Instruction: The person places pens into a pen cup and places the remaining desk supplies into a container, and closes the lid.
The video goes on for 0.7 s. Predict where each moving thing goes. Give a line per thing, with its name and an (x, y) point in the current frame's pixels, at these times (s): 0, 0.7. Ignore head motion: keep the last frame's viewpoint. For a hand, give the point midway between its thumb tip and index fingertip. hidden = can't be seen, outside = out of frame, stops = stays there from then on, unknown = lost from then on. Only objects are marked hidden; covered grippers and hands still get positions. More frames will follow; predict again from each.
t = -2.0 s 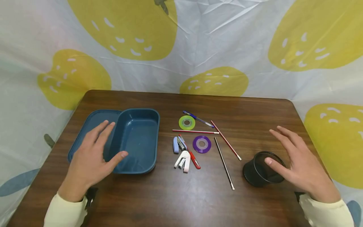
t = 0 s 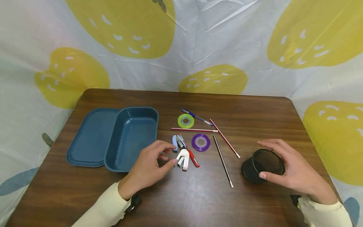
left hand: (179, 153) (195, 157)

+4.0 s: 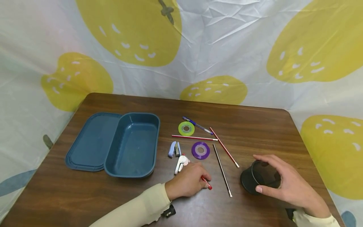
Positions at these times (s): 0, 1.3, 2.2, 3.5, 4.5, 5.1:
red pen: (200, 175) (202, 169) (203, 161) (225, 151) (252, 162) (257, 173)
left hand: (210, 179) (215, 173) (216, 160) (223, 142) (246, 149) (250, 158)
right hand: (252, 168) (252, 168) (253, 168) (265, 170) stops

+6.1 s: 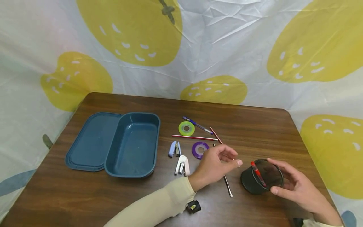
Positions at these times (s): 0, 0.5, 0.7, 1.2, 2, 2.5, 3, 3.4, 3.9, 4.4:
left hand: (238, 157) (230, 162) (229, 162) (226, 162) (223, 167) (223, 163) (221, 162) (224, 164) (226, 162) (228, 160)

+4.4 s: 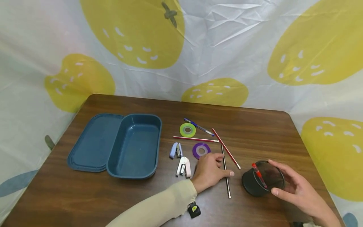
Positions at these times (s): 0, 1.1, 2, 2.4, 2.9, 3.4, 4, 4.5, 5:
black striped pencil: (226, 171) (222, 169) (222, 169) (221, 168) (222, 165) (220, 161) (221, 159) (223, 160) (233, 161)
left hand: (229, 161) (224, 159) (224, 158) (223, 159) (223, 159) (221, 156) (224, 156) (226, 157) (229, 160)

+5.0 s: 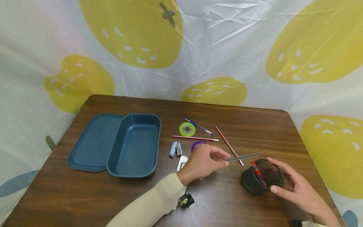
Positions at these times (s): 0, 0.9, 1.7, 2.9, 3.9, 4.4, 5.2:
black striped pencil: (232, 160) (241, 157) (246, 158) (251, 166) (256, 172) stops
left hand: (228, 158) (232, 152) (236, 148) (243, 153) (243, 154) (239, 151) (236, 150)

